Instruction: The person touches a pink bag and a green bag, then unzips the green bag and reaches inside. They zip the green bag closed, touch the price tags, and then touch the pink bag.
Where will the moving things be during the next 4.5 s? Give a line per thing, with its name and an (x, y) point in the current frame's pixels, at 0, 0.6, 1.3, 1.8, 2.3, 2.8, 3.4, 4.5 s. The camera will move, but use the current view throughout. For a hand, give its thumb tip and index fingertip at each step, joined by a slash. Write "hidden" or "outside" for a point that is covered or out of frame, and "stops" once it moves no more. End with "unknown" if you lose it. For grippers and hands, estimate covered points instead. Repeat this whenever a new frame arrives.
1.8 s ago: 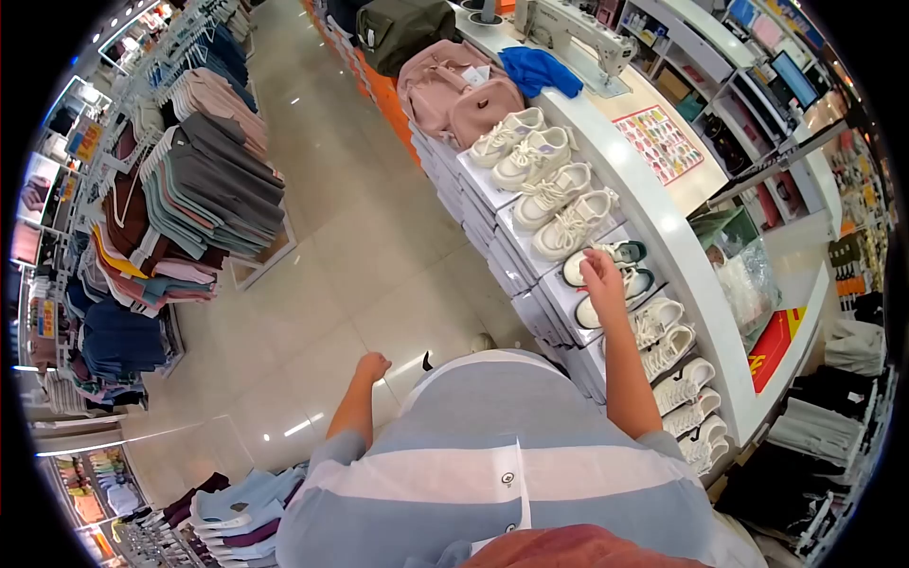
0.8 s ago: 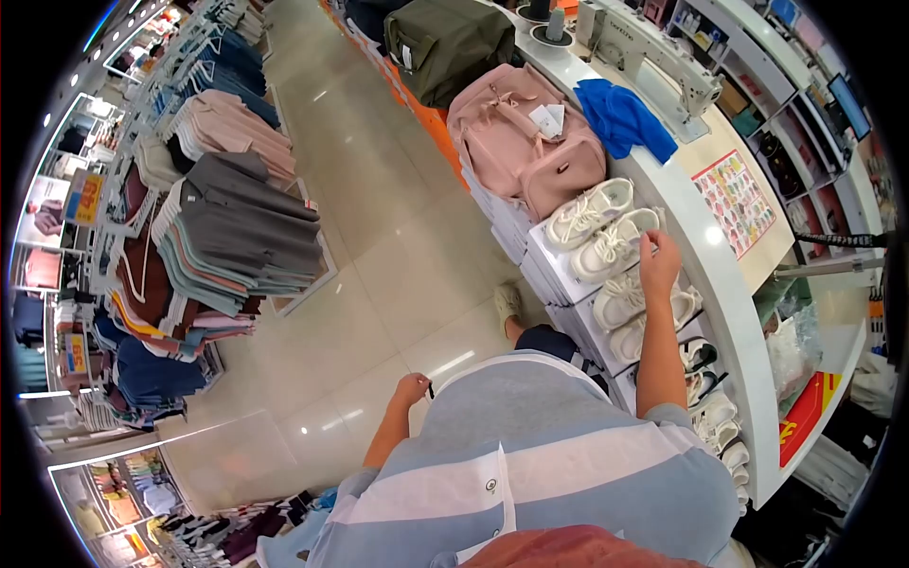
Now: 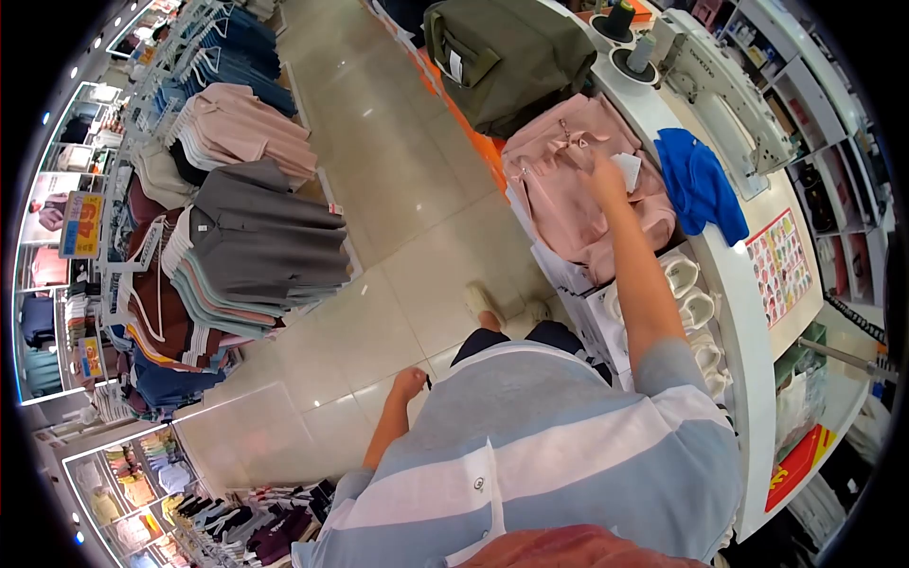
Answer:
left hand: (428, 375)/(424, 379) (388, 279)/(388, 281) (371, 273)/(369, 277) (368, 230)/(367, 234) (396, 90)/(396, 86) (492, 10)/outside stops
right hand: (579, 171)/(589, 153) (607, 180)/(613, 168) (591, 133)/(603, 122) (516, 25)/(529, 11) (505, 19)/(516, 5) (503, 18)/(511, 7) (505, 15)/(515, 4) (507, 10)/(515, 5)

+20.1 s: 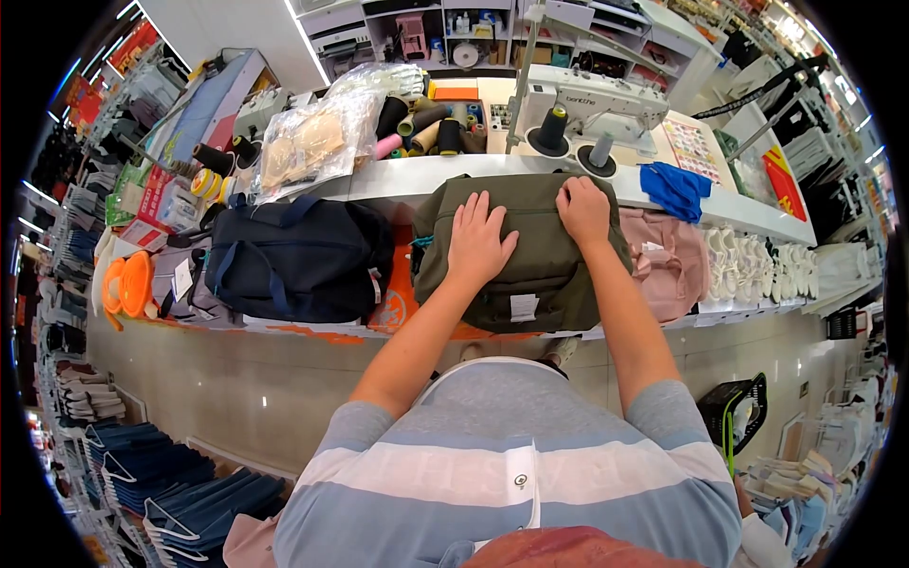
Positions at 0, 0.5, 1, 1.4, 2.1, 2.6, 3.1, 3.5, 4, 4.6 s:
left hand: (513, 234)/(500, 210) (512, 234)/(498, 211) (513, 232)/(499, 212) (513, 233)/(498, 214) (513, 233)/(496, 219) (513, 234)/(499, 212) (513, 233)/(498, 212) (502, 227)/(492, 215) (432, 247)/(427, 242) (396, 214)/(405, 221)

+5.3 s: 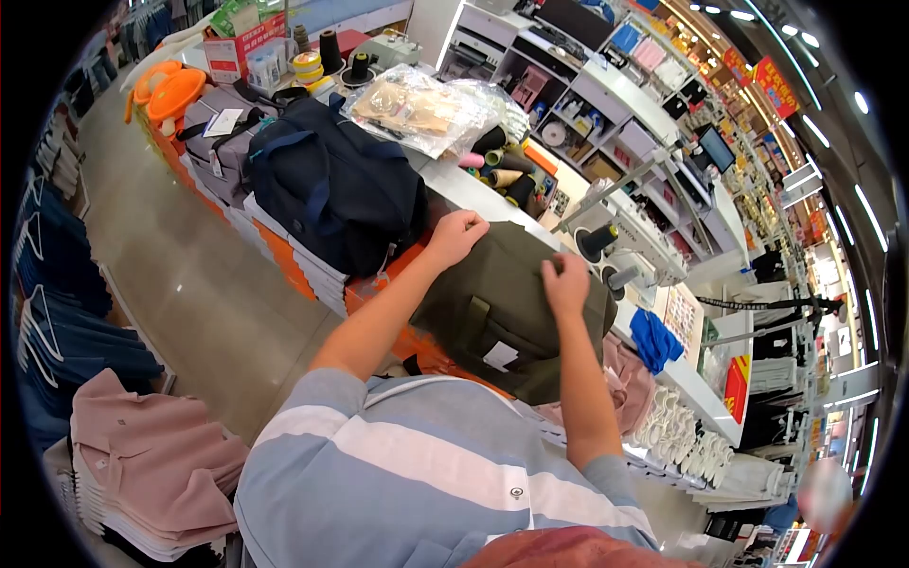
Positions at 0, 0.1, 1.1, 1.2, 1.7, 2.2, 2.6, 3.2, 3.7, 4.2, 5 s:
left hand: (485, 226)/(481, 229) (485, 227)/(480, 229) (466, 247)/(466, 249) (463, 256)/(464, 249) (463, 257)/(461, 242) (458, 248)/(456, 242) (450, 240)/(447, 237) (451, 236)/(453, 235) (507, 287)/(512, 270) (542, 291)/(541, 284) (542, 288)/(535, 285)
right hand: (546, 263)/(557, 259) (519, 259)/(531, 249) (478, 239)/(481, 241) (479, 240)/(482, 241) (466, 248)/(468, 244) (473, 247)/(475, 245) (493, 242)/(496, 241) (568, 286)/(569, 286) (563, 291)/(566, 294) (565, 293)/(569, 290) (551, 293)/(561, 298)

